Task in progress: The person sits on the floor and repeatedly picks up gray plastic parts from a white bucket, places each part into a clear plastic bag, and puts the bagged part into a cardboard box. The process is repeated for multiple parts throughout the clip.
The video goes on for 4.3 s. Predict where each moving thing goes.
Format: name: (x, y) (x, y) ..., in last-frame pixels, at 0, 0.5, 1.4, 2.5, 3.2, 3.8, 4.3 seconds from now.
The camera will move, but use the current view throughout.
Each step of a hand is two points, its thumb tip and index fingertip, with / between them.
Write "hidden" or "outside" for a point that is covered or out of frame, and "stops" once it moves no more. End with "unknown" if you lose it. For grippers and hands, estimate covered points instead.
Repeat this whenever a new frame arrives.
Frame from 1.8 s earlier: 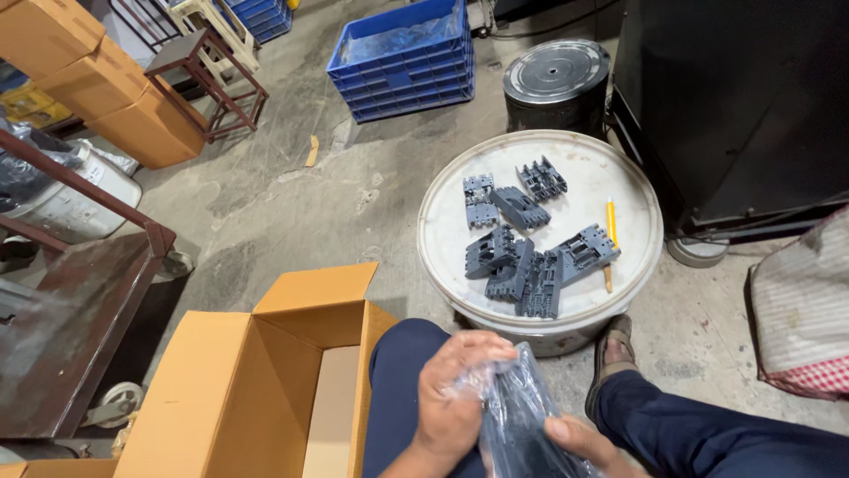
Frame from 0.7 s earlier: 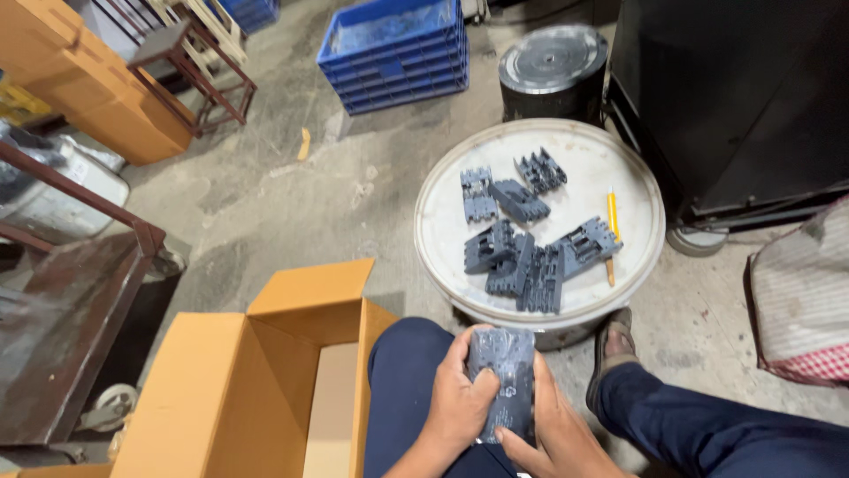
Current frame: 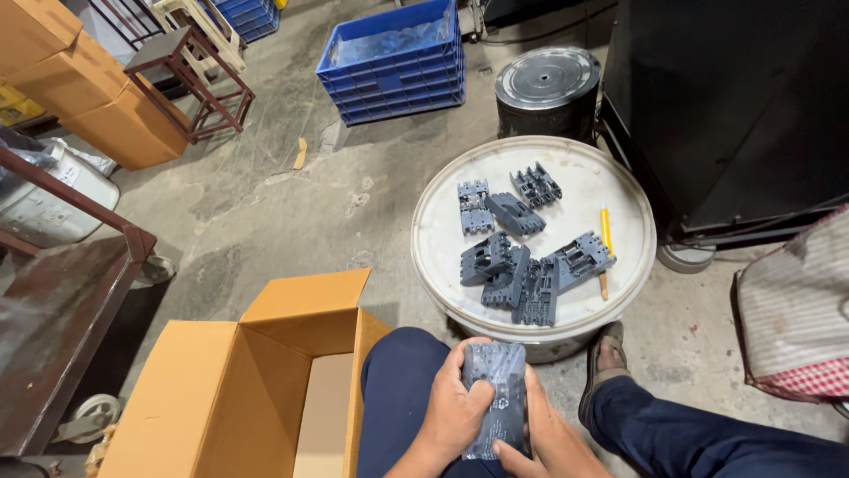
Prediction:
gray plastic part in clear bag: (495, 398) (500, 396) (508, 407) (555, 428) (562, 427) (555, 424) (535, 425)
left hand: (486, 382)/(491, 346) (491, 375)/(496, 342) (503, 392)/(510, 354) (537, 437)/(547, 385) (546, 436)/(557, 387) (546, 433)/(557, 388) (522, 429)/(540, 390)
right hand: (502, 452)/(525, 354) (591, 436)/(553, 314) (551, 408)/(549, 366) (564, 424)/(556, 397) (570, 417)/(567, 394) (565, 419)/(564, 394) (556, 422)/(555, 393)

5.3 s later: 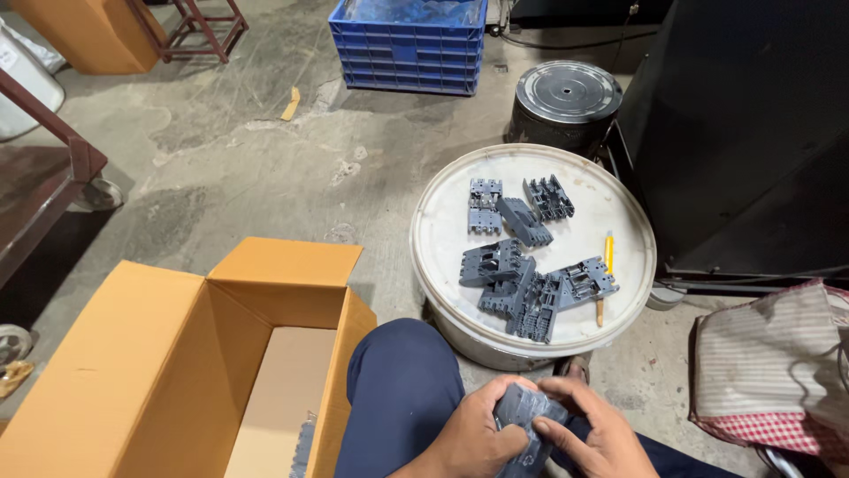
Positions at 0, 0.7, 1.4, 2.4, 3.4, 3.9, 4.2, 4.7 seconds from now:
gray plastic part in clear bag: (527, 425) (508, 425) (509, 426) (552, 430) (269, 338) (348, 361) (354, 402) (333, 411)
left hand: (521, 430)/(537, 393) (504, 422)/(515, 385) (502, 425)/(511, 385) (534, 442)/(548, 397) (294, 344)/(275, 319) (360, 363)/(361, 346) (380, 402)/(387, 390) (385, 387)/(386, 377)
right hand: (540, 426)/(543, 385) (541, 354)/(517, 358) (548, 350)/(517, 363) (661, 418)/(579, 375) unknown

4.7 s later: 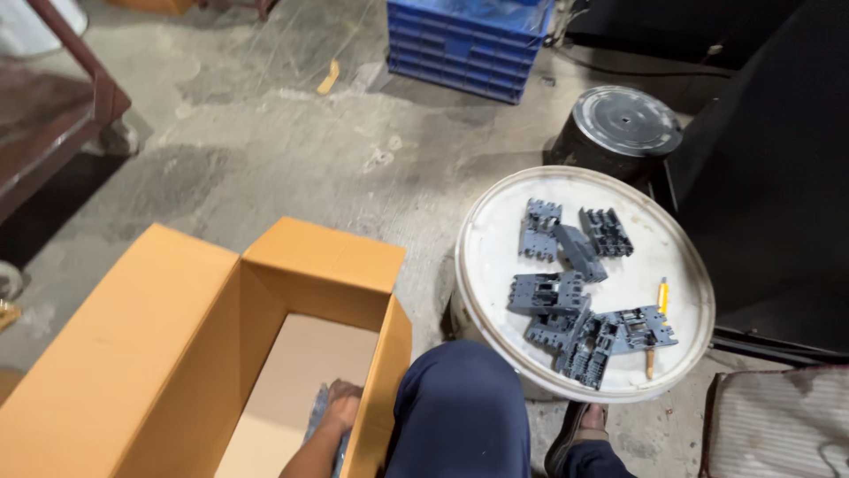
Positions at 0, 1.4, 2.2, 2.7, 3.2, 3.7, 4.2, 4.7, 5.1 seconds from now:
clear plastic bag: hidden hidden hidden hidden (427, 415) (491, 451) (516, 398) (469, 389) (501, 382)
right hand: (544, 454)/(557, 428) (606, 449)/(627, 454) (618, 446)/(636, 438) (620, 434)/(635, 417) (609, 422)/(607, 378) (536, 442)/(524, 431) (556, 436)/(549, 432) (488, 446)/(498, 417) (549, 425)/(547, 411)

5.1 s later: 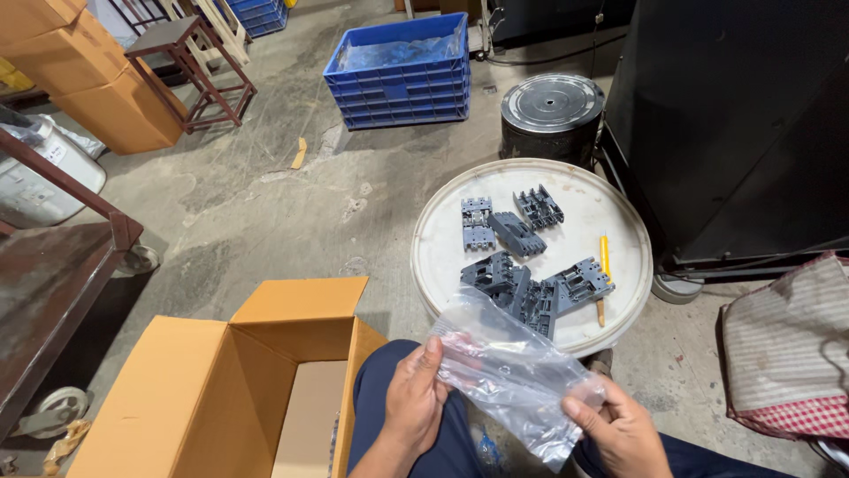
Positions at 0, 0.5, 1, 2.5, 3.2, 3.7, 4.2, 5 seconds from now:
gray plastic part: (487, 275) (487, 275) (487, 275) (551, 373) (561, 381) (572, 368) (576, 371) (537, 392)
clear plastic bag: (511, 374) (553, 446) outside (483, 292) (470, 291) (466, 277) (469, 284) (483, 284)
left hand: (432, 345)/(466, 346) (545, 472)/(535, 385) (573, 465)/(577, 470) (462, 294)/(468, 290) (439, 283)/(451, 278) (462, 301)/(457, 289) (461, 301)/(457, 289) (470, 308)/(466, 297)
right hand: (577, 405)/(572, 393) (615, 453)/(601, 436) (569, 338)/(566, 299) (576, 396)/(534, 369) (579, 407)/(543, 376) (594, 397)/(558, 366) (586, 400)/(567, 361) (571, 391)/(513, 386)

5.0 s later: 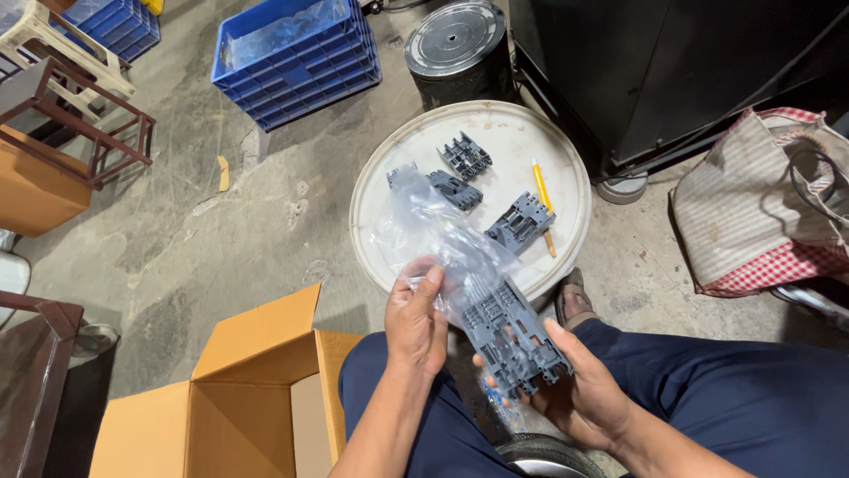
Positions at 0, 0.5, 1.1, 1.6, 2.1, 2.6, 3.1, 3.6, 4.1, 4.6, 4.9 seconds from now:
gray plastic part: (512, 337) (529, 323) (540, 317) (508, 320) (522, 330) (547, 302) (545, 324) (548, 369) (532, 343) (547, 297) (321, 342)
clear plastic bag: (440, 246) (478, 258) (483, 245) (467, 266) (502, 290) (547, 297) (546, 323) (543, 359) (532, 342) (548, 297) (323, 340)
left hand: (435, 273)/(430, 263) (482, 295)/(493, 272) (503, 326)/(510, 288) (451, 292)/(520, 284) (497, 284)/(531, 288) (524, 288)/(550, 307) (570, 350)/(543, 276) (518, 315)/(535, 300) (499, 305)/(514, 285) (539, 323)/(530, 267) (338, 353)/(302, 316)
right hand: (551, 320)/(498, 332) (577, 306)/(533, 289) (592, 298)/(546, 297) (553, 298)/(519, 303) (541, 326)/(542, 282) (566, 293)/(574, 291) (562, 317)/(575, 314) (567, 299)/(557, 285) (534, 333)/(500, 338) (541, 355)/(567, 290) (625, 295)/(616, 259)

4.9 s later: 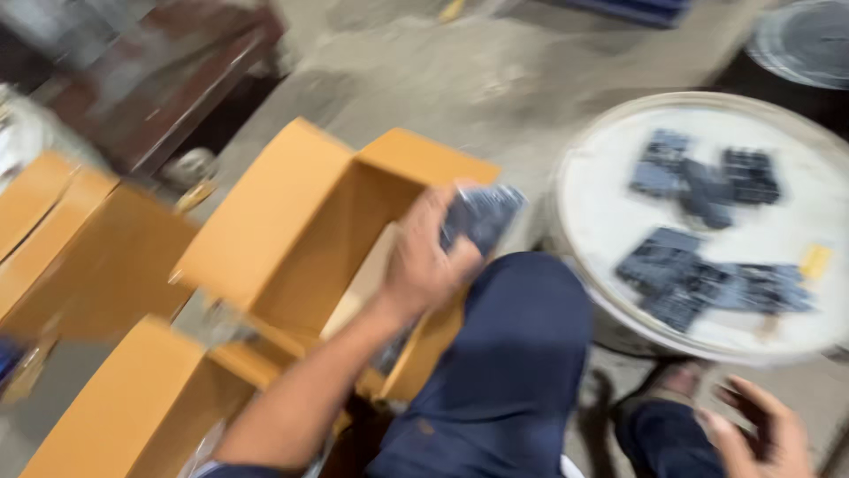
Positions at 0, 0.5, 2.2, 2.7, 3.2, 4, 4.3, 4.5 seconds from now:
gray plastic part: (475, 223) (431, 259) (430, 273) (430, 273) (430, 273) hidden hidden hidden
clear plastic bag: (475, 223) (431, 259) (430, 273) (430, 273) (430, 273) hidden hidden hidden
gray plastic part: (658, 260) (658, 260) (658, 260) (658, 260) (658, 260) (683, 384) (666, 387) (641, 385)
clear plastic bag: hidden hidden hidden (312, 472) (305, 353) (476, 327) (465, 340) (462, 339)
left hand: (468, 243)/(469, 189) (428, 270)/(434, 249) (316, 466)/(313, 424) outside/(300, 445) (291, 383)/(305, 336) (478, 332)/(499, 300) (457, 339)/(480, 308) (455, 337)/(476, 308)
right hand: (710, 418)/(735, 384) (723, 437)/(739, 414) unknown

